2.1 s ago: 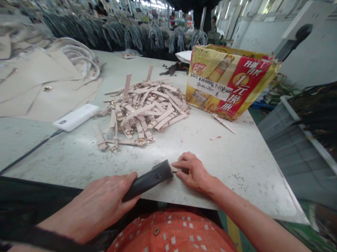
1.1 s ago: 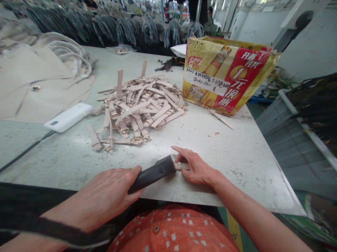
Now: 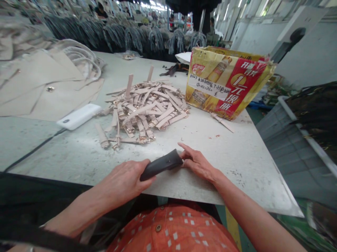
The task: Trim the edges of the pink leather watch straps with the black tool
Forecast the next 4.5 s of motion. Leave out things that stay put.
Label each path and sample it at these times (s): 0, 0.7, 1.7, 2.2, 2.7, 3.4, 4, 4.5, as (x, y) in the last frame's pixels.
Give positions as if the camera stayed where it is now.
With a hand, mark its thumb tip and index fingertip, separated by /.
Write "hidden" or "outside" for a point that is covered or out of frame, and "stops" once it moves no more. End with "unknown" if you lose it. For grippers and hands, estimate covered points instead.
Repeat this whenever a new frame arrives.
black handheld trimmer: (161, 165) (153, 158) (153, 180) (149, 181) (146, 178) (148, 177) (157, 171) (157, 161)
pink leather strap with buckle: (185, 163) (176, 164) (180, 169) (174, 170) (173, 170) (178, 169) (182, 169) (184, 168)
left hand: (149, 176)/(145, 177) (146, 172)/(140, 172) (142, 195)/(139, 197) (138, 195)/(135, 197) (135, 193)/(132, 193) (139, 191)/(136, 194) (145, 184)/(142, 184) (150, 172)/(145, 172)
right hand: (184, 165)/(173, 145) (181, 165)/(171, 150) (177, 174)/(173, 175) (172, 173)/(170, 175) (174, 170)/(172, 174) (184, 171)/(181, 174) (181, 171)/(176, 167) (184, 172)/(179, 157)

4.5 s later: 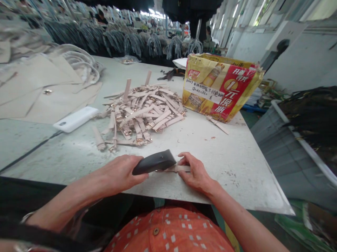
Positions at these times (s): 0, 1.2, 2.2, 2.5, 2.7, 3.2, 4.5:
black handheld trimmer: (154, 162) (153, 164) (139, 178) (139, 180) (140, 181) (136, 183) (149, 170)
pink leather strap with buckle: (181, 169) (176, 176) (223, 131) stops
pink leather strap with buckle: hidden hidden (173, 127) (172, 137) (174, 154) (171, 160) (179, 168)
pink leather strap with buckle: hidden hidden hidden (170, 131) (170, 142) (166, 145) (166, 145)
left hand: (147, 173)/(142, 173) (145, 176)/(140, 176) (131, 192)/(128, 197) (131, 194)/(128, 197) (131, 195)/(128, 197) (129, 197)/(123, 202) (141, 183)/(136, 184)
right hand: (182, 174)/(177, 159) (181, 180)/(176, 178) (170, 129)/(166, 125) (170, 138)/(169, 140) (174, 156)/(171, 156) (171, 160)/(169, 159) (180, 171)/(177, 168)

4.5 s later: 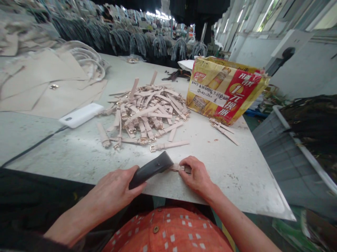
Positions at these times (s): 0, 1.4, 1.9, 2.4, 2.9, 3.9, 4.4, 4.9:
black handheld trimmer: (151, 169) (148, 178) (147, 177) (149, 178) (151, 179) (161, 178) (153, 180) (160, 172)
pink leather strap with buckle: (180, 168) (178, 173) (179, 172) (181, 172) (181, 173) (185, 175) (183, 176) (187, 174)
left hand: (143, 182)/(137, 183) (138, 194)/(134, 195) (136, 194)/(134, 194) (138, 194)/(136, 190) (139, 195)/(137, 196) (147, 193)/(145, 191) (141, 194)/(139, 194) (150, 186)/(148, 186)
right hand: (181, 171)/(179, 169) (176, 175)/(175, 178) (179, 174)/(178, 177) (180, 172)/(179, 177) (180, 172)/(180, 178) (180, 167)/(178, 171) (183, 176)/(180, 176) (183, 178)/(181, 173)

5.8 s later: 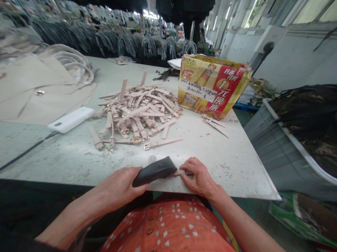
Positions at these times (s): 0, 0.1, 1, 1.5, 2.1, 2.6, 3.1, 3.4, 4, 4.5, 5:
black handheld trimmer: (155, 172) (155, 172) (162, 178) (160, 172) (163, 166) (166, 172) (154, 173) (154, 168) (132, 180) (132, 181) (145, 180)
pink leather strap with buckle: (183, 172) (183, 172) (190, 174) (188, 172) (187, 172) (191, 173) (186, 172) (185, 165) (217, 129) stops
pink leather strap with buckle: (162, 143) (162, 143) (162, 143) (162, 143) (162, 143) (162, 143) (162, 143) (162, 143) (162, 143) (161, 161) (167, 166)
left hand: (146, 184)/(143, 186) (146, 184)/(143, 185) (148, 190)/(146, 188) (148, 184)/(146, 184) (152, 177)/(149, 178) (154, 182)/(152, 180) (144, 185)/(141, 188) (145, 179)/(141, 180) (123, 194)/(120, 195) (123, 196)/(120, 197) (133, 194)/(130, 197)
right hand: (182, 173)/(179, 172) (182, 174)/(181, 174) (186, 178)/(180, 167) (187, 178)/(182, 165) (187, 178)/(183, 165) (187, 176)/(183, 168) (185, 177)/(181, 172) (188, 168)/(184, 165) (176, 141)/(171, 136) (161, 164)/(159, 163) (164, 169)/(161, 169)

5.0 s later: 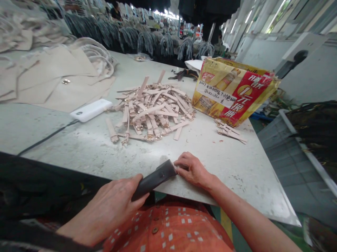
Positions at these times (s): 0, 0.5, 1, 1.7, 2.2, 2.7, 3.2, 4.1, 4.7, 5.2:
black handheld trimmer: (154, 178) (155, 179) (150, 178) (145, 181) (161, 178) (153, 169) (164, 171) (148, 167) (148, 168) hidden
pink leather strap with buckle: (178, 168) (178, 169) (176, 167) (176, 169) (187, 169) (180, 169) (188, 168) (179, 169) (177, 168) (177, 182)
left hand: (142, 192)/(139, 194) (142, 194)/(138, 197) (143, 191)/(139, 193) (136, 194)/(133, 195) (150, 189)/(146, 191) (145, 183)/(138, 185) (152, 183)/(148, 183) (141, 181)/(134, 181) (141, 183)/(135, 183) unknown
right hand: (174, 171)/(171, 170) (174, 170)/(170, 171) (177, 170)/(173, 173) (176, 173)/(171, 168) (180, 173)/(171, 153) (182, 173)/(171, 151) (183, 171)/(172, 153) (182, 173)/(172, 158) (178, 170)/(175, 170) (180, 180)/(175, 180)

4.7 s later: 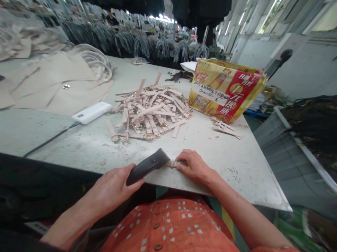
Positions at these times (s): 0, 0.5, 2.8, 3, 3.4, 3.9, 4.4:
black handheld trimmer: (148, 165) hidden hidden (145, 177) (146, 177) (135, 178) hidden
pink leather strap with buckle: (175, 164) (175, 176) hidden hidden hidden hidden hidden
pink leather strap with buckle: hidden hidden (178, 125) (176, 138) (175, 146) (165, 191) (177, 168)
right hand: (177, 167)/(174, 167) (179, 175)/(174, 175) (177, 131)/(169, 128) (177, 138)/(172, 138) (178, 148)/(173, 145) (165, 188)/(167, 190) (175, 170)/(174, 170)

